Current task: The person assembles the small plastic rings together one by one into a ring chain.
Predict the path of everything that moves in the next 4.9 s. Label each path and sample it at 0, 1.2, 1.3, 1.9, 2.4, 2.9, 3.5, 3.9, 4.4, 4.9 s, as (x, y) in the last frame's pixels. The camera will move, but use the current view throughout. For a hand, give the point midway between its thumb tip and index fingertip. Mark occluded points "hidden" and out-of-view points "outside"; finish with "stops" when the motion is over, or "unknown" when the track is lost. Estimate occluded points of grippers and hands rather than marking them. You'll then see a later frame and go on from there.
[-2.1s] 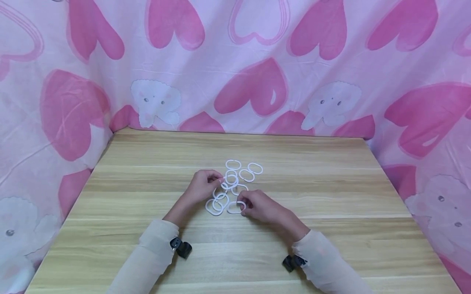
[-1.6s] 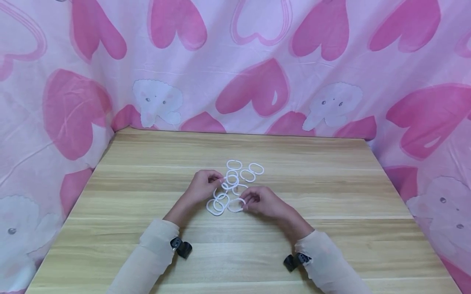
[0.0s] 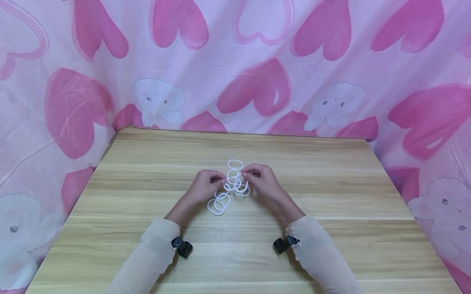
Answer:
left hand: (226, 182) (227, 183) (228, 183) (229, 187) (228, 193) (231, 188) (230, 185) stops
right hand: (243, 175) (238, 173) (238, 174) (241, 173) (245, 180) (246, 182) (244, 185) (243, 186) (246, 183) (247, 184)

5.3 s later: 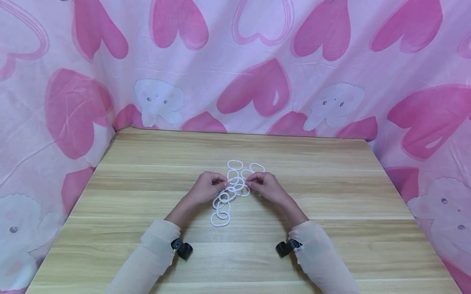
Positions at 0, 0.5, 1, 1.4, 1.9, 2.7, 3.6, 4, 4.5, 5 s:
white plastic ring: (242, 191) (242, 191) (242, 191) (245, 191) (247, 191) (246, 192) (248, 192) (249, 190) (250, 187) (249, 178)
right hand: (247, 185) (247, 185) (246, 189) (250, 188) (252, 188) (249, 188) (252, 190) (252, 187) (253, 184) (253, 177)

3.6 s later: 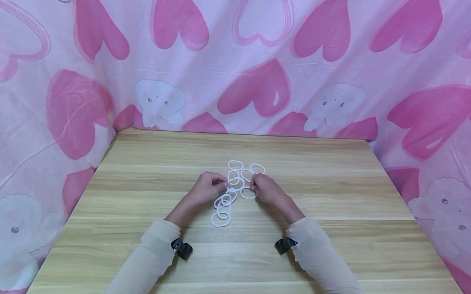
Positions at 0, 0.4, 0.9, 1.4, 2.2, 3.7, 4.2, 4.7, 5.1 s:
white plastic ring: (248, 193) (250, 191) (250, 187) (249, 179) (246, 173) (237, 179) (244, 178) (247, 180) (247, 182)
right hand: (252, 190) (253, 188) (254, 185) (253, 177) (251, 170) (241, 177) (247, 174) (250, 176) (249, 178)

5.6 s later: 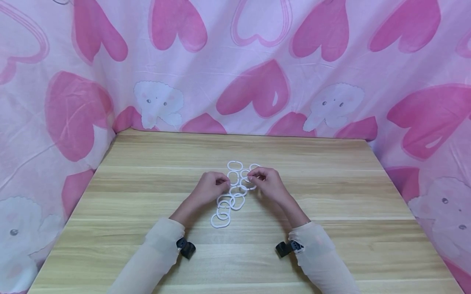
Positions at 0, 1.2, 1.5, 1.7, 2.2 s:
white plastic ring: (238, 192) (238, 193) (238, 194) (239, 195) (234, 202)
white plastic ring: (248, 183) (248, 183) (248, 186) (248, 187) (242, 195)
left hand: (230, 185) (242, 183) (241, 185) (241, 187) (235, 195)
right hand: (249, 178) (249, 178) (250, 177) (253, 173) (260, 168)

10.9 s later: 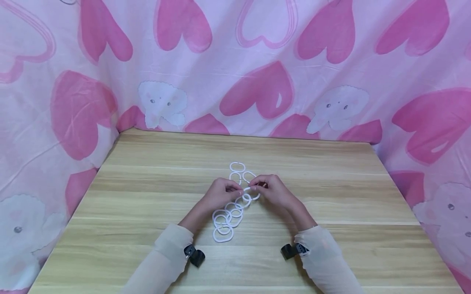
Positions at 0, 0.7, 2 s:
right hand: (252, 189) (253, 183) (253, 177)

